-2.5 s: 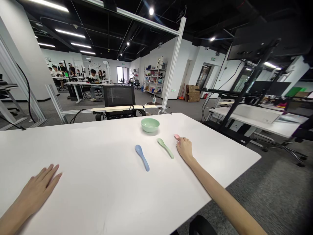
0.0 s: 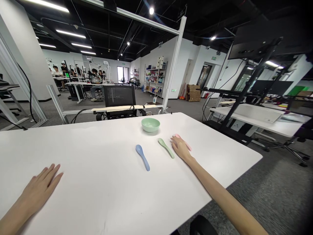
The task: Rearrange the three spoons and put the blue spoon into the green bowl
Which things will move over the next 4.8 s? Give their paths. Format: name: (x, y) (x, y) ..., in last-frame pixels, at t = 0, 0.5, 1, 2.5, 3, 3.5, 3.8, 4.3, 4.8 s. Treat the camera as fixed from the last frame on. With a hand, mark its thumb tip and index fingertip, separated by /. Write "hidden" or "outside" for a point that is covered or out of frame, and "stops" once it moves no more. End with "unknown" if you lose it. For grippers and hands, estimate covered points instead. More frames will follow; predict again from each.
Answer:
blue spoon: (142, 157) (142, 157) (142, 157) (142, 157) (142, 157) (152, 127) (151, 124) (167, 138) (164, 142)
left hand: (55, 178)/(58, 171) (53, 179)/(59, 172) (57, 178)/(59, 169) (58, 178)/(59, 169) (57, 179)/(58, 169) (56, 178)/(58, 168) (56, 178)/(58, 169) (106, 164)/(110, 155) (170, 157)/(167, 146)
right hand: (172, 142)/(169, 140) (167, 144)/(163, 143) (145, 155)/(144, 148) (166, 137)/(162, 133) (167, 142)/(163, 139) (154, 123)/(155, 125) (153, 123)/(152, 124) (169, 139)/(166, 138) (166, 144)/(163, 140)

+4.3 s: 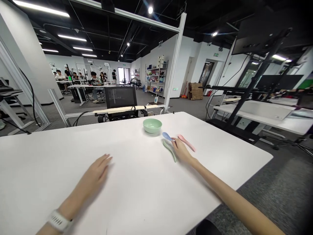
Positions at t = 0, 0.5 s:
left hand: (108, 168)/(112, 158) (174, 159)/(170, 148)

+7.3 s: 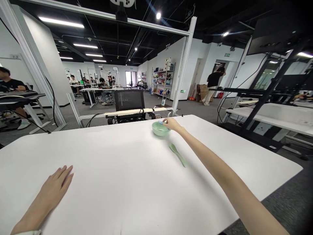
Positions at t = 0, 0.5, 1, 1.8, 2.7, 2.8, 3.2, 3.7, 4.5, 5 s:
blue spoon: (164, 123) (181, 144) (179, 149) (176, 152) (175, 152) (175, 151) (175, 152) (177, 153) (177, 153) (176, 135)
green spoon: (178, 155) (178, 155) (174, 154) (156, 160) stops
left hand: (70, 175)/(71, 167) (157, 161)/(158, 152) (186, 165)/(179, 152) (166, 173)/(162, 158) (166, 172)/(162, 157) (166, 172)/(162, 157) (156, 165)/(153, 148) (79, 172)/(81, 163) (77, 176)/(81, 168) (78, 178)/(78, 169)
right hand: (164, 124)/(163, 123) (181, 144)/(180, 141) (179, 148)/(178, 146) (177, 154)/(175, 149) (177, 154)/(175, 149) (177, 154)/(175, 149) (177, 150)/(176, 147) (179, 146)/(175, 144) (179, 146)/(175, 144) (177, 137)/(176, 132)

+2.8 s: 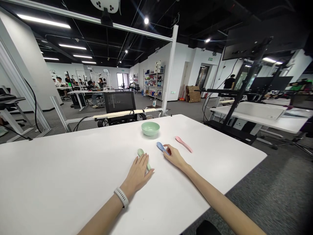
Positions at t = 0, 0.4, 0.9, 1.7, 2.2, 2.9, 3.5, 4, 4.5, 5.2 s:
blue spoon: (163, 149) (164, 150) (165, 151) (165, 151) (164, 134) (153, 130) (153, 130) (153, 130) (153, 125) (166, 148)
left hand: (154, 170)/(150, 156) (144, 163)/(141, 147) (64, 178)/(67, 169) (63, 182)/(67, 174) (64, 185)/(64, 175) stops
right hand: (164, 151)/(162, 147) (164, 148)/(164, 145) (167, 144)/(163, 142) (166, 145)/(163, 142) (164, 136)/(163, 132) (156, 124)/(156, 122) (171, 148)/(167, 147) (158, 126)/(156, 126) (155, 126)/(154, 124) (168, 147)/(167, 145)

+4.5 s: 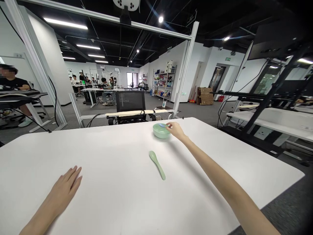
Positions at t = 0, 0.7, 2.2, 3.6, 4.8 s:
blue spoon: (166, 127) (179, 153) (180, 156) stops
green spoon: (157, 164) (157, 164) (187, 145) (197, 149) (197, 149)
pink spoon: (199, 150) (199, 150) (154, 161) (156, 160) (156, 160)
left hand: (79, 179)/(80, 169) (77, 179)/(79, 168) (153, 161)/(157, 161) (168, 170)/(162, 160) (167, 170)/(163, 161)
right hand: (167, 128)/(166, 126) (181, 152)/(180, 149) (186, 147)/(184, 141) (197, 148)/(196, 150) (198, 148)/(196, 151)

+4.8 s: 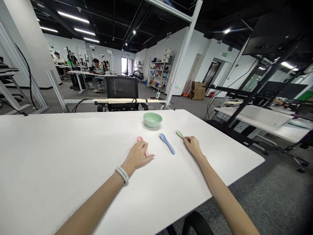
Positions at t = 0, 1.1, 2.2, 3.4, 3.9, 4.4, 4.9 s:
blue spoon: (167, 143) (167, 143) (167, 143) (166, 141) (158, 116) (153, 121) (156, 122)
left hand: (154, 156)/(150, 147) (154, 156)/(149, 147) (94, 142)/(91, 133) (57, 159)/(60, 151) stops
right hand: (184, 137)/(183, 139) (185, 138)/(183, 139) (177, 135)/(175, 131) (166, 143)/(166, 138) (158, 118)/(158, 115) (155, 115)/(156, 115) (168, 137)/(166, 134)

